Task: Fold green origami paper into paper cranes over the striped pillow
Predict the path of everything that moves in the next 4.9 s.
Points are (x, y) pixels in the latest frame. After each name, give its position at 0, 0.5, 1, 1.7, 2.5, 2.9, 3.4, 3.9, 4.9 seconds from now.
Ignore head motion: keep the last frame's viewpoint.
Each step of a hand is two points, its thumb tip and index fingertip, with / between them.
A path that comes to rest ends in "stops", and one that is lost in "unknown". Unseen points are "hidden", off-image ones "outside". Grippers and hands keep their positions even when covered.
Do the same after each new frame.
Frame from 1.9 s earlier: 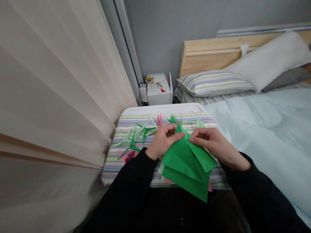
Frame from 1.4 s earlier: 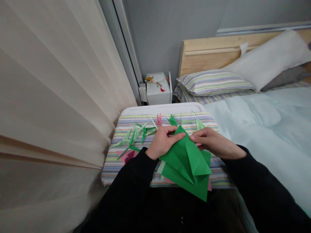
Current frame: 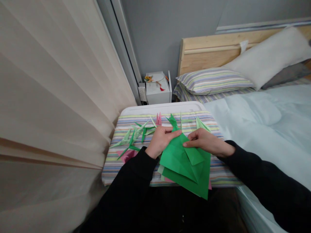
partly folded green origami paper: (183, 155) (183, 150) (182, 151) (182, 144) (183, 146) (185, 151) (184, 150) (184, 155) (183, 154)
left hand: (185, 132)/(172, 139) (185, 133)/(179, 133) (186, 134)/(181, 135) (187, 136)/(182, 133) (189, 141)/(185, 137) (190, 146)/(186, 141) (191, 145)/(186, 140) (189, 140)/(182, 139) (189, 139)/(182, 138)
right hand: (182, 146)/(194, 148) (188, 137)/(189, 147) (189, 140)/(195, 147) (189, 149)/(187, 145) (193, 137)/(191, 148) (194, 144)/(194, 153) (190, 146)/(197, 151) (186, 144)/(196, 150) (184, 147)/(190, 144)

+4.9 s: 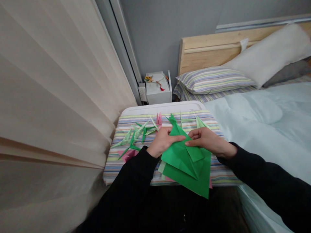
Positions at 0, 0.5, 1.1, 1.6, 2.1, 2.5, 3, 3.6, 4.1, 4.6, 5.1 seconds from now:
partly folded green origami paper: (183, 153) (183, 152) (182, 153) (186, 154) (194, 151) (198, 142) (197, 144) (198, 145) (196, 140) (191, 160) (204, 164)
left hand: (188, 138)/(182, 137) (188, 140)/(182, 138) (180, 127)/(177, 132) (183, 128)/(181, 126) (188, 134)/(182, 131) (184, 128)/(182, 128) (185, 132)/(183, 131) (182, 126)/(180, 126) (185, 129)/(180, 129) (187, 131)/(182, 134) (185, 129)/(180, 136)
right hand: (184, 147)/(190, 144) (184, 148)/(189, 142) (186, 151)/(191, 145) (181, 135)/(185, 136) (188, 141)/(186, 134) (195, 132)/(193, 134) (191, 133)/(190, 135) (192, 133)/(192, 136) (192, 132)/(192, 135) (188, 132)/(192, 140) (185, 141)/(190, 144)

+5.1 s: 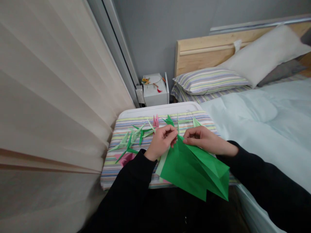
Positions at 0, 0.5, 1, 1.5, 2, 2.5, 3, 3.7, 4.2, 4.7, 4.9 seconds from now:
partly folded green origami paper: (200, 166) (197, 164) (192, 161) (189, 156) (193, 159) (189, 155) (182, 163) (182, 164) (183, 166) (170, 123) (162, 118)
left hand: (181, 131)/(176, 138) (184, 135)/(179, 139) (185, 141)/(185, 134) (182, 134)/(177, 133) (175, 127)/(173, 132) (182, 134)/(177, 132) (186, 138)/(173, 135) (186, 140)/(178, 137) (185, 135)/(182, 136) (175, 130)/(173, 126) (181, 134)/(178, 131)
right hand: (181, 143)/(186, 145) (182, 142)/(186, 144) (183, 140)/(188, 145) (183, 138)/(182, 140) (183, 140)/(185, 145) (185, 138)/(185, 143) (184, 137)/(184, 136) (185, 128)/(189, 139) (184, 139)/(189, 140) (198, 119)/(206, 107) (184, 125)/(189, 121)

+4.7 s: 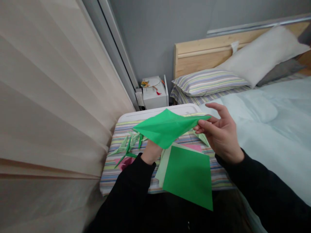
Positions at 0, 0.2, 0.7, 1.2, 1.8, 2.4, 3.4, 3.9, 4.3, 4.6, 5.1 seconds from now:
partly folded green origami paper: (168, 126) (160, 121) (152, 121) (154, 123) (164, 116) (166, 117) (168, 114) (162, 117) (155, 121) (154, 122) (152, 123)
left hand: (174, 133)/(171, 130) (179, 138)/(177, 134) (172, 127)/(168, 128) (173, 130)/(172, 140) (174, 129)/(161, 117) (173, 128)/(168, 132) (169, 124)/(147, 113) (175, 128)/(168, 125) (172, 127)/(166, 124) (171, 127)/(166, 124) (172, 127)/(167, 127)
right hand: (196, 123)/(203, 110) (182, 129)/(187, 125) (176, 127)/(179, 126) (176, 131)/(178, 128) (182, 125)/(184, 124) (179, 129)/(184, 128) (180, 127)/(187, 126) (177, 131)/(180, 124) (178, 129)/(179, 126) (178, 127)/(178, 127) (178, 128)/(180, 125)

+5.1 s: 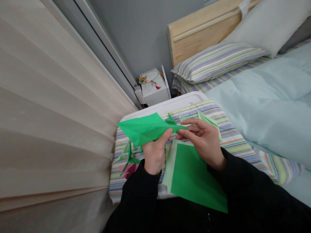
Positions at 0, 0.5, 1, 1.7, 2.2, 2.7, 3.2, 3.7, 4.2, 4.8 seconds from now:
partly folded green origami paper: (146, 128) (149, 126) (145, 127) (147, 128) (149, 130) (157, 118) (154, 120) (152, 120) (151, 123) (147, 126)
left hand: (171, 130)/(166, 129) (171, 129)/(165, 133) (169, 130)/(167, 139) (171, 130)/(170, 136) (176, 132)/(174, 135) (179, 132)/(175, 132) (180, 133)/(177, 131) (178, 131)/(177, 133) (179, 131)/(178, 137) (173, 130)/(173, 133)
right hand: (178, 131)/(180, 125) (178, 133)/(182, 130) (178, 133)/(183, 129) (179, 132)/(181, 129) (178, 134)/(182, 134) (178, 133)/(182, 134) (180, 131)/(183, 134) (178, 133)/(181, 135) (178, 132)/(181, 136) (179, 133)/(180, 126)

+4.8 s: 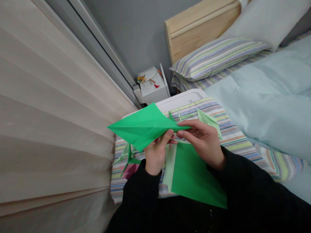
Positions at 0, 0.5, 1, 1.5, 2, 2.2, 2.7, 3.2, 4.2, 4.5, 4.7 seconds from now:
partly folded green origami paper: (145, 126) (143, 131) (142, 122) (150, 122) (149, 123) (148, 124) (146, 125) (151, 121) (153, 124) stops
left hand: (171, 130)/(171, 133) (174, 130)/(174, 142) (170, 128)/(169, 137) (172, 129)/(170, 140) (171, 129)/(168, 142) (170, 128)/(168, 142) (172, 129)/(170, 143) (169, 129)/(129, 119) (167, 131)/(163, 131) stops
right hand: (177, 133)/(179, 126) (177, 130)/(180, 130) (177, 130)/(180, 133) (175, 134)/(179, 140) (173, 137)/(177, 131) (174, 136)/(178, 131) (176, 134)/(180, 134) (179, 130)/(181, 133) (180, 129)/(183, 133) stops

